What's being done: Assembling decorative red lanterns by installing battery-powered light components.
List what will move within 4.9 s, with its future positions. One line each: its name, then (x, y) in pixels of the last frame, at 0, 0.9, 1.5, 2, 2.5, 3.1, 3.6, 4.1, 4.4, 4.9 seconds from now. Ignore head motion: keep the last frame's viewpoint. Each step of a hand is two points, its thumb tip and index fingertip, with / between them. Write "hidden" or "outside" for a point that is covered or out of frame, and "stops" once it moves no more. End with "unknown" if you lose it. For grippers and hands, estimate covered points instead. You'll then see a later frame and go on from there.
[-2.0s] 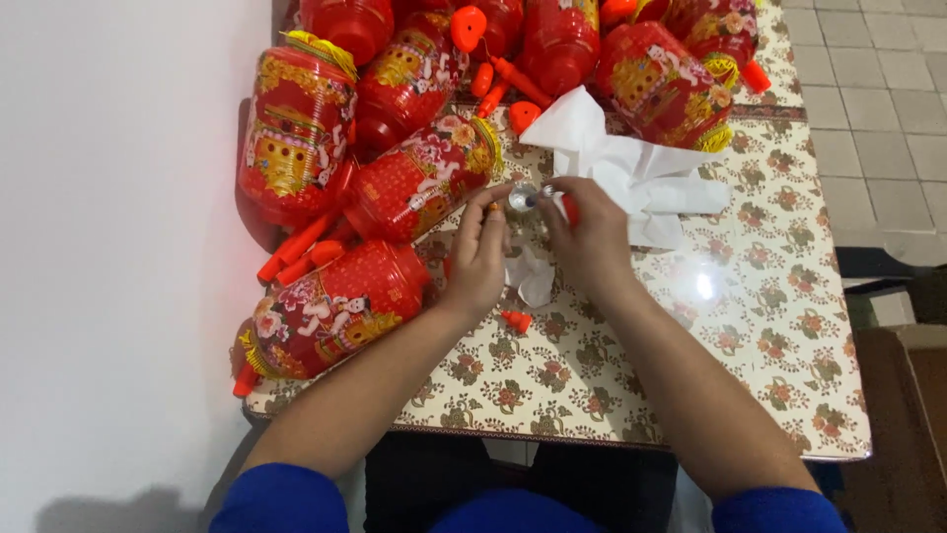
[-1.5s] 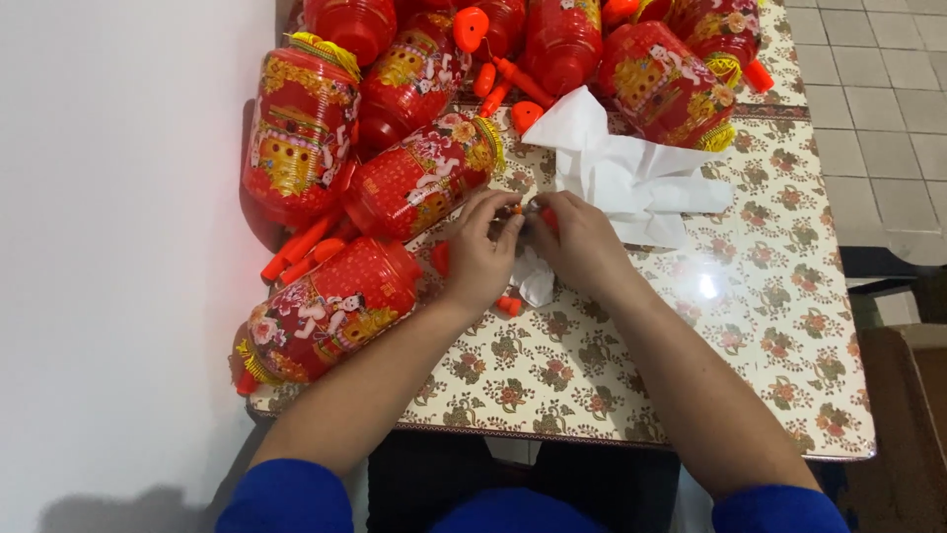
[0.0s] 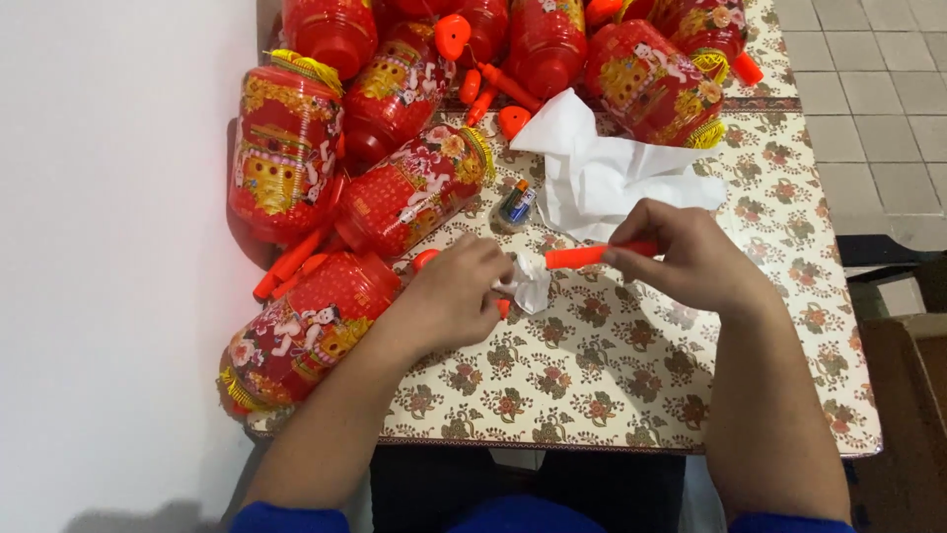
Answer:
red tubular lantern handle: (595, 255) (573, 258) (565, 280) (557, 279) (554, 281) (557, 284) (557, 279) (558, 280) (557, 282) (555, 264)
small red handle cap: (503, 308) (514, 259) hidden hidden hidden hidden (508, 282) (510, 284) (509, 285) (504, 271)
left hand: (485, 301)/(504, 285) (515, 278)/(533, 240) (537, 293)/(540, 268) (535, 291)/(536, 265) (534, 299)/(535, 266) (532, 300)/(534, 269) (529, 295)/(532, 266) (528, 294)/(533, 268) (528, 295)/(532, 269) (522, 281)/(527, 259)
right hand: (610, 263)/(612, 249) (584, 267)/(567, 249) (571, 285)/(563, 286) (563, 276)/(561, 287) (560, 280)/(559, 281) (558, 287)/(562, 285) (560, 297)/(564, 273) (557, 300)/(563, 278) (555, 297)/(560, 280) (585, 243)/(566, 255)

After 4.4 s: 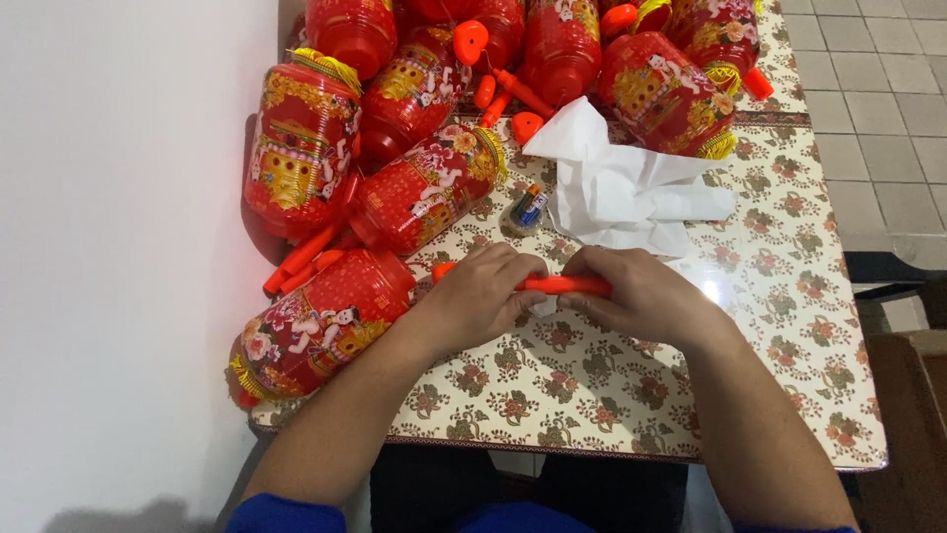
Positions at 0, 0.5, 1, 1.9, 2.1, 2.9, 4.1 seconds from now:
red tubular lantern handle: (567, 286) (566, 268) (541, 224) (568, 243) (568, 248) (550, 254) (543, 268)
small red handle cap: (525, 284) (521, 269) (478, 249) hidden hidden hidden hidden
small white tissue piece: (543, 305) (543, 305) (521, 293) (551, 263) (555, 264) (553, 258) (569, 266)
left hand: (538, 298)/(542, 272) (533, 284)/(537, 262) (497, 242)/(502, 230) (530, 285)/(548, 256) (528, 288)/(550, 258) stops
right hand: (565, 300)/(569, 284) (595, 248)/(575, 259) (549, 306)/(515, 281) (554, 268)/(546, 262) (557, 266)/(553, 259) (565, 260)/(554, 250) (570, 260)/(568, 246)

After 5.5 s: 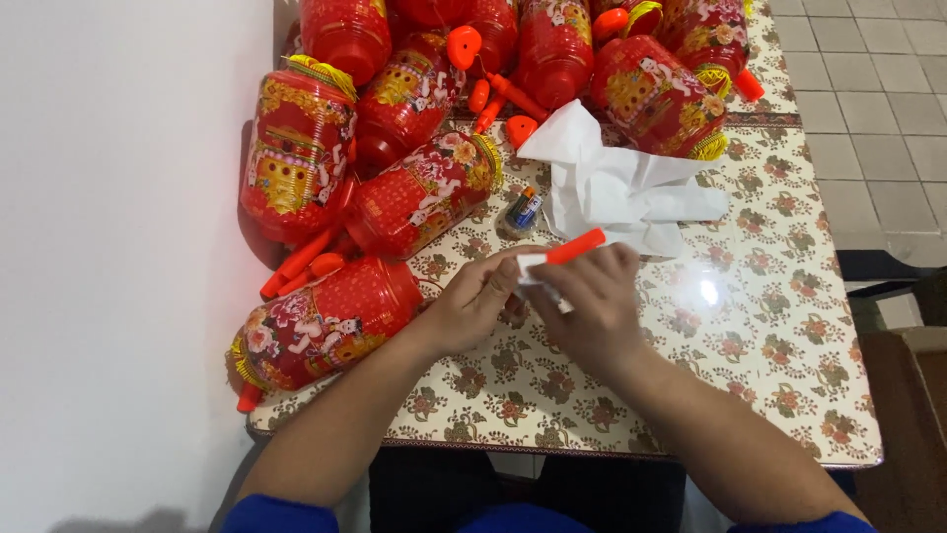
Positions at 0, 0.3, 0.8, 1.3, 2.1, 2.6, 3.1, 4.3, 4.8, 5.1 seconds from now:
red tubular lantern handle: (559, 255) (553, 259) (541, 261) (544, 258) (534, 269) (535, 266) (534, 267) (526, 265) (507, 283) (513, 291)
small red handle cap: hidden hidden hidden hidden (493, 295) (492, 291) hidden (471, 277) (473, 286) (487, 295)
small white tissue piece: (531, 269) (556, 267) (566, 261) (579, 243) (567, 251) (576, 244) (571, 251) (589, 249) (525, 285) (508, 298)
left hand: (509, 261)/(553, 255) (498, 260)/(545, 257) (521, 279)/(545, 249) (519, 277)/(548, 251) (528, 304)/(543, 247) (513, 310)/(545, 248) (504, 306)/(542, 251) (446, 255)/(525, 243) (473, 254)/(533, 225) (491, 268)/(537, 235)
right hand: (531, 277)/(530, 271) (552, 267)/(554, 256) (563, 254)/(567, 246) (582, 248)/(581, 238) (566, 251)/(569, 244) (580, 244)/(582, 238) (574, 247)/(576, 242) (589, 247)/(578, 256) (525, 283)/(520, 266) (500, 304)/(500, 266)

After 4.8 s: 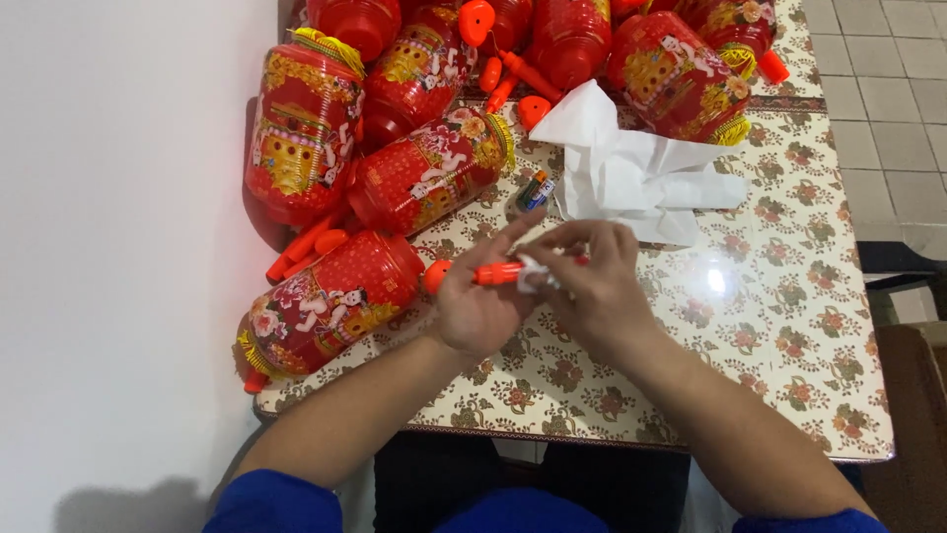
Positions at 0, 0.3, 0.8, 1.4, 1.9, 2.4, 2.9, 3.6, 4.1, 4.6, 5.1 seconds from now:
small red handle cap: (482, 274) (497, 283) (494, 281) (499, 289) (493, 290) (493, 289) (481, 281) (487, 285) (481, 284) (474, 279) (492, 284)
small white tissue piece: (536, 274) (519, 286) (528, 278) (531, 295) (530, 293) (533, 293) (545, 280) (555, 281) (558, 282) (557, 281) (554, 288)
round red lantern light disc: (440, 277) (448, 277) (445, 277) (448, 277) (447, 281) (448, 283) (468, 275) (454, 277) stops
left hand: (484, 240)/(546, 212) (501, 255)/(549, 223) (497, 260)/(533, 211) (507, 266)/(539, 212) (464, 248)/(569, 238) (448, 254)/(562, 231) (444, 251)/(547, 220) (455, 246)/(561, 220) (445, 250)/(555, 224) (445, 244)/(551, 225) (467, 261)/(573, 226)
right hand: (536, 272)/(532, 254) (511, 292)/(511, 253) (524, 288)/(518, 268) (508, 302)/(510, 269) (529, 283)/(518, 271) (520, 288)/(517, 267) (535, 282)/(527, 260) (541, 286)/(538, 261) (541, 286)/(539, 263) (542, 280)/(537, 260) (537, 289)/(533, 267)

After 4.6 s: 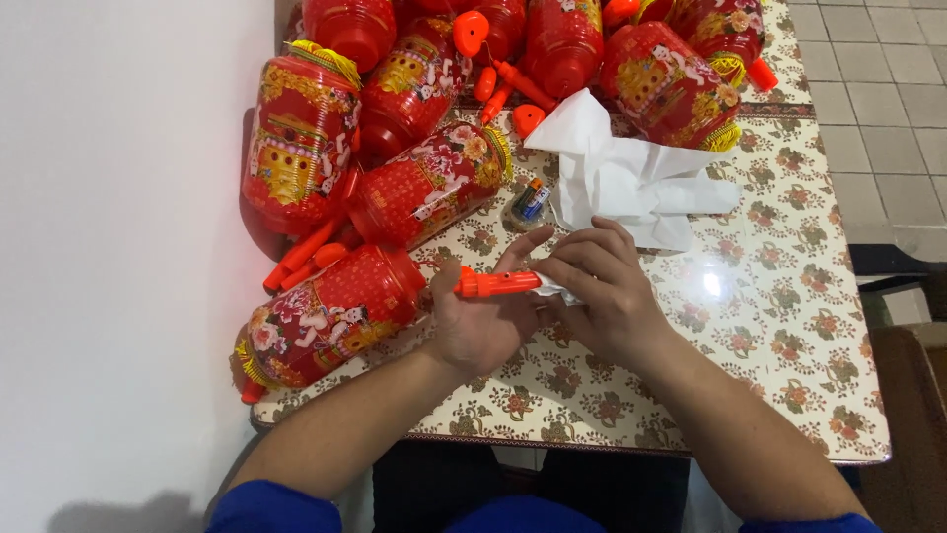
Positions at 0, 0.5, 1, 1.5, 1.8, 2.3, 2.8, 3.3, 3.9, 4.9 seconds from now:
red tubular lantern handle: (521, 281) (522, 288) (516, 298) (521, 303) (517, 293) (512, 282) (519, 281) (503, 280) stops
small red handle cap: (471, 286) (489, 291) (487, 299) (489, 308) (487, 296) (481, 286) (479, 285) (476, 282) (483, 287) (470, 282)
small white tissue piece: (553, 287) (550, 294) (543, 299) (552, 299) (545, 291) (535, 276) (541, 277) (519, 277) (522, 288) (537, 285)
round red lantern light disc: (462, 277) (456, 281) (453, 286) (458, 287) (454, 288) (446, 290) (442, 290) (441, 292) (445, 288) (436, 292)
left hand: (442, 252)/(546, 231) (463, 269)/(568, 233) (463, 276)/(563, 232) (449, 275)/(565, 238) (475, 266)/(560, 232) (469, 260)/(547, 232) (465, 251)/(556, 227) (463, 254)/(551, 230) (477, 266)/(542, 230) (430, 253)/(545, 224)
right hand: (538, 286)/(533, 267) (533, 295)/(529, 274) (525, 307)/(525, 284) (540, 306)/(535, 289) (529, 301)/(529, 270) (531, 283)/(543, 269) (550, 277)/(545, 269) (522, 293)/(508, 274) (528, 290)/(512, 276) (534, 285)/(526, 270)

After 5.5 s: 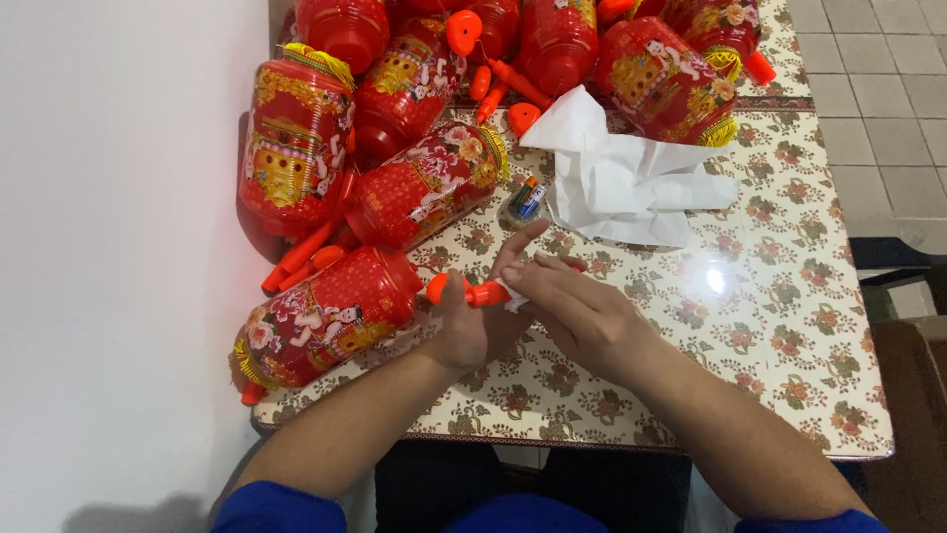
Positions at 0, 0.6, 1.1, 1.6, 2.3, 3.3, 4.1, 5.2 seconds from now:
red tubular lantern handle: (499, 292) (506, 279) (507, 270) (508, 270) (508, 274) (532, 289) (511, 276) (507, 284)
small red handle cap: (476, 296) (463, 284) (464, 273) (461, 276) (463, 279) hidden (468, 291) (461, 285)
small white tissue piece: (515, 298) (532, 287) (541, 282) (548, 271) (541, 284) (514, 291) (556, 255) (545, 276)
round red lantern light disc: (442, 289) hidden hidden hidden (458, 273) stops
left hand: (436, 274)/(542, 227) (420, 260)/(533, 211) (428, 244)/(548, 234) (437, 249)/(534, 223) (441, 237)/(538, 216) (505, 293)/(546, 226) (474, 279)/(526, 205) (419, 247)/(547, 220)
right hand: (522, 297)/(502, 279) (530, 290)/(519, 268) (550, 274)/(533, 273) (549, 269)/(537, 258) (547, 271)/(529, 264) (520, 294)/(512, 285) (558, 260)/(556, 246) (539, 294)/(536, 261)

